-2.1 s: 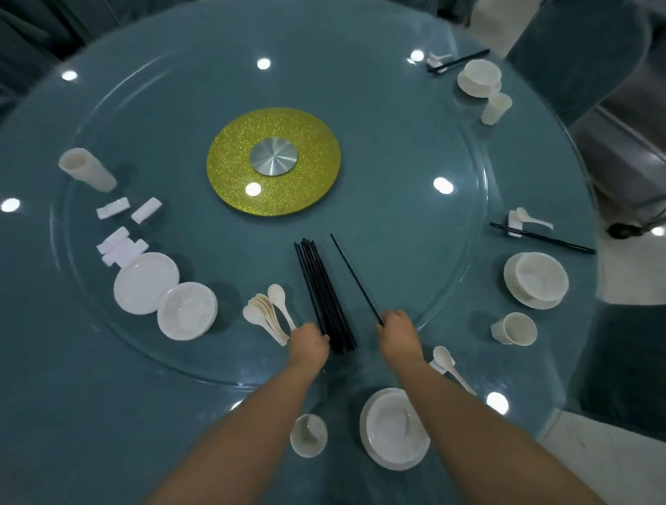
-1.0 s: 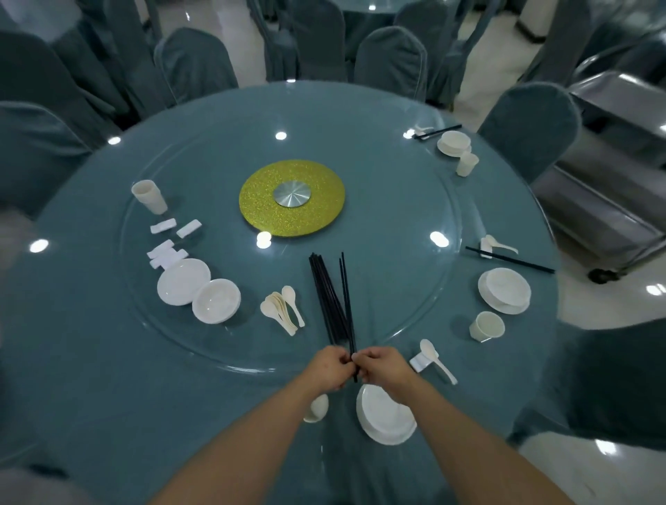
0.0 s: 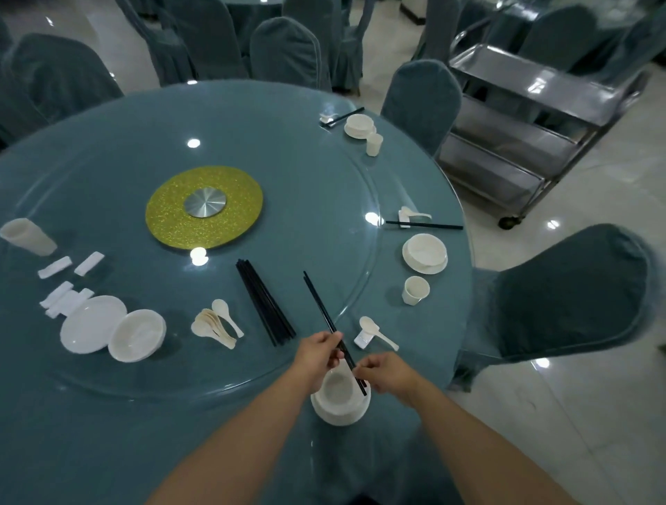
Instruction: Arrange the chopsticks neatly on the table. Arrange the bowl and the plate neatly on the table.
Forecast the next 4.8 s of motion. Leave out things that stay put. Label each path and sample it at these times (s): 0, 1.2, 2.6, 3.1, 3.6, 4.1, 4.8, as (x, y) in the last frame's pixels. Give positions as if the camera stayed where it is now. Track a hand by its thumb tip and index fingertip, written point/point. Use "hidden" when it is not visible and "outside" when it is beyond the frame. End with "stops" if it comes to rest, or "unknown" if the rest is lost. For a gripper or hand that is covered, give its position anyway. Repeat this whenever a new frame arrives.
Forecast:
pair of black chopsticks: (335, 333) (377, 359) (380, 359) stops
left hand: (341, 338)/(341, 343) (326, 353)/(332, 353) (309, 359)/(312, 362) (247, 467)/(251, 471) outside outside unknown
right hand: (353, 373)/(358, 379) (399, 376)/(397, 378) (395, 374)/(396, 378) (333, 453)/(340, 479) outside outside unknown

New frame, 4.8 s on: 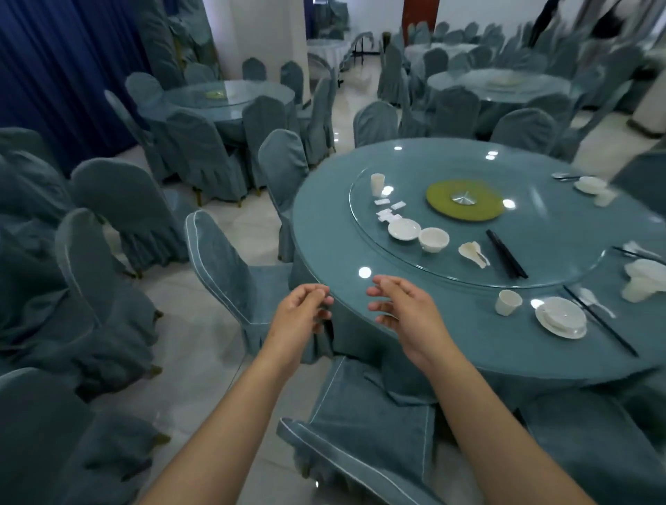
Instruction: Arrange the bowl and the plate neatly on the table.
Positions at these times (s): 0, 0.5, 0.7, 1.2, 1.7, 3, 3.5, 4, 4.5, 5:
small white plate: (404, 229) (404, 229) (404, 229) (404, 229) (404, 229) (404, 229) (404, 229) (405, 232) (398, 229) (403, 269)
left hand: (321, 291)/(330, 292) (345, 259)/(352, 261) (317, 248)/(324, 250) (298, 212)/(303, 213) (350, 203)/(354, 204) (386, 202)/(385, 201) (393, 216)/(394, 220) (395, 218)/(394, 221) (388, 214)/(388, 213) (395, 246)/(395, 246)
right hand: (382, 281)/(372, 281) (382, 267)/(374, 267) (357, 254)/(351, 254) (338, 220)/(337, 221) (371, 220)/(368, 220) (403, 219)/(402, 220) (405, 233)/(403, 232) (406, 233)/(404, 233) (404, 231)/(403, 232) (406, 273)/(405, 274)

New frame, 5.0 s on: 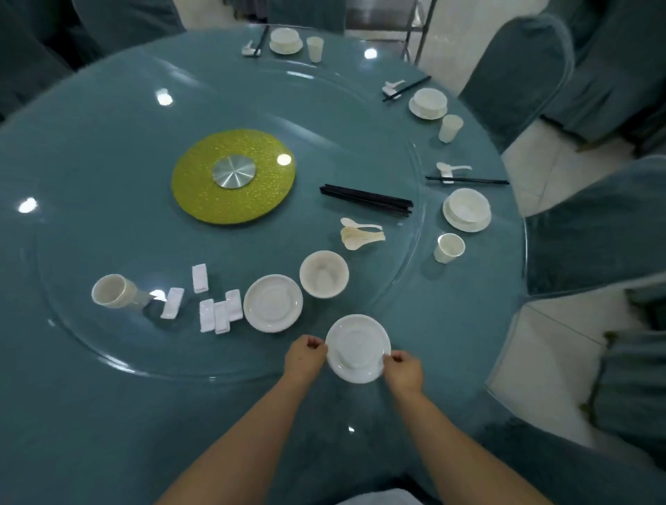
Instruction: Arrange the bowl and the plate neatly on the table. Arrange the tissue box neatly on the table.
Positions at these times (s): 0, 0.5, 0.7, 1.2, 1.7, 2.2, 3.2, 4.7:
small white plate: (358, 349) (418, 354) (411, 356) (402, 362) stops
small white bowl: (324, 274) (324, 274) (324, 274) (324, 274) (325, 274) (325, 271) (405, 345) (407, 358)
left hand: (324, 348)/(323, 347) (388, 346)/(385, 344) (385, 348)/(382, 346) (326, 308)/(326, 314) (299, 275)/(303, 280) (301, 269)/(305, 269) (379, 335)/(384, 343) (373, 321)/(374, 329)
right hand: (386, 359)/(383, 359) (443, 372)/(439, 372) (435, 375)/(430, 380) (398, 312)/(398, 326) (349, 272)/(348, 273) (348, 269)/(344, 276) (431, 347)/(425, 350) (433, 323)/(427, 333)

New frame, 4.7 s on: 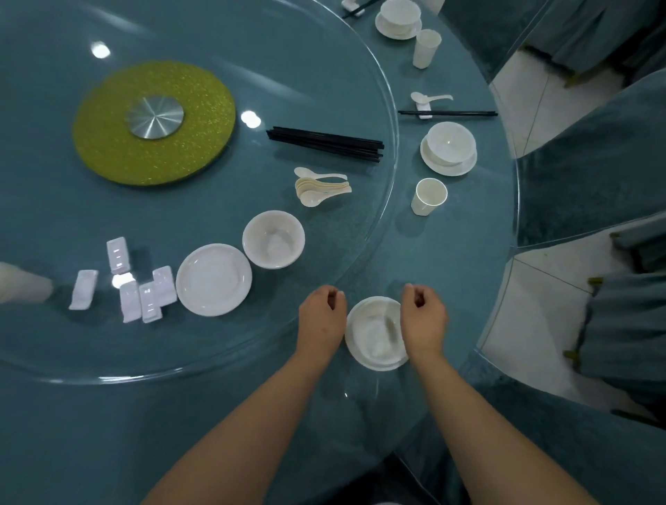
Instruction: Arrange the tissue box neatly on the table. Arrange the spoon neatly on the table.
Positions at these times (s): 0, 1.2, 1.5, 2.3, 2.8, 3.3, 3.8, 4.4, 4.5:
white rectangular chopstick rest: (130, 301) (126, 295) (131, 299) (376, 261) (409, 270) (410, 271) (404, 277) stops
left hand: (337, 292)/(340, 301) (131, 303)/(120, 309) (137, 306)/(124, 312) (357, 263)/(368, 260) (395, 261)/(394, 275) (393, 257)/(393, 272) (331, 197)/(338, 210) (274, 174)/(276, 183) (275, 172)/(279, 185)
right hand: (410, 289)/(404, 300) (168, 296)/(172, 306) (152, 292)/(157, 308) (382, 259)/(377, 264) (416, 270)/(411, 281) (417, 265)/(416, 278) (363, 190)/(364, 202) (335, 170)/(328, 169) (332, 171)/(326, 169)

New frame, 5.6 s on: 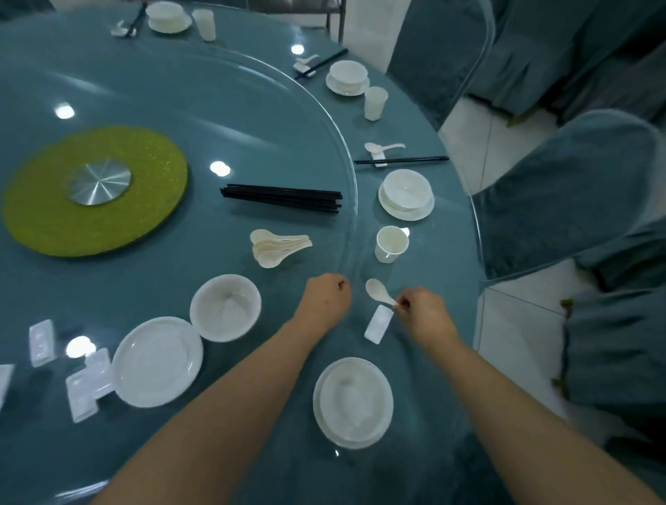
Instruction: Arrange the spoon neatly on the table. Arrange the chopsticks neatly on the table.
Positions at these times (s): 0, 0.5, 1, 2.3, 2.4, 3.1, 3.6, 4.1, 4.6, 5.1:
white soup spoon: (385, 296) (391, 315) (387, 308) (390, 321) stops
pair of black chopsticks: (280, 203) (280, 203) (280, 203) (280, 203) (280, 203) (280, 203) (278, 202) (274, 212) (265, 233) (331, 292)
left hand: (338, 282)/(343, 294) (352, 300)/(355, 312) (374, 306)/(376, 313) (351, 305)/(360, 308) (351, 306)/(359, 309) (282, 224)/(288, 224) (260, 215)/(268, 211) (262, 216)/(271, 213) (290, 241)/(301, 253) (351, 300)/(360, 309)
right hand: (397, 307)/(401, 312) (404, 324)/(408, 330) (396, 320)/(398, 322) (408, 320)/(406, 325) (407, 318)/(407, 324) (319, 211)/(318, 216) (309, 207)/(310, 207) (305, 218)/(307, 220) (309, 254)/(314, 253) (365, 314)/(366, 308)

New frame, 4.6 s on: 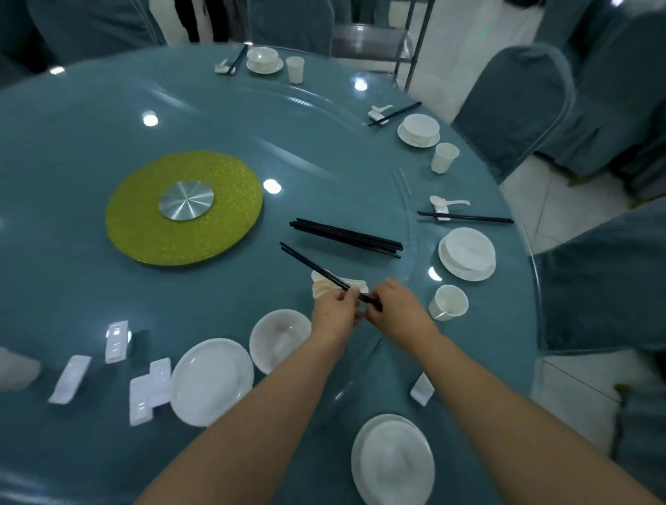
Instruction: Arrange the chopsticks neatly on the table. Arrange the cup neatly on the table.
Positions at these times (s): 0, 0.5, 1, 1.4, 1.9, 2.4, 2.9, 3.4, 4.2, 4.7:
pair of black chopsticks: (332, 277) (392, 350) (448, 412) (446, 420) (452, 433) (441, 469) stops
white cup: (7, 369) (7, 369) (7, 369) (7, 369) (7, 369) (7, 369) (7, 369) outside outside (76, 358)
left hand: (354, 288)/(362, 301) (407, 360)/(416, 371) (400, 385)/(400, 394) (398, 402)/(402, 406) (383, 416)/(387, 421) (217, 424)/(227, 431) outside outside outside outside
right hand: (370, 304)/(373, 302) (421, 378)/(421, 370) (468, 434)/(470, 432) (470, 441)/(470, 441) (466, 448)/(472, 449) (309, 403)/(321, 414) (71, 389)/(97, 394) (75, 350)/(99, 359) (105, 339)/(124, 357) (68, 378)/(87, 390)

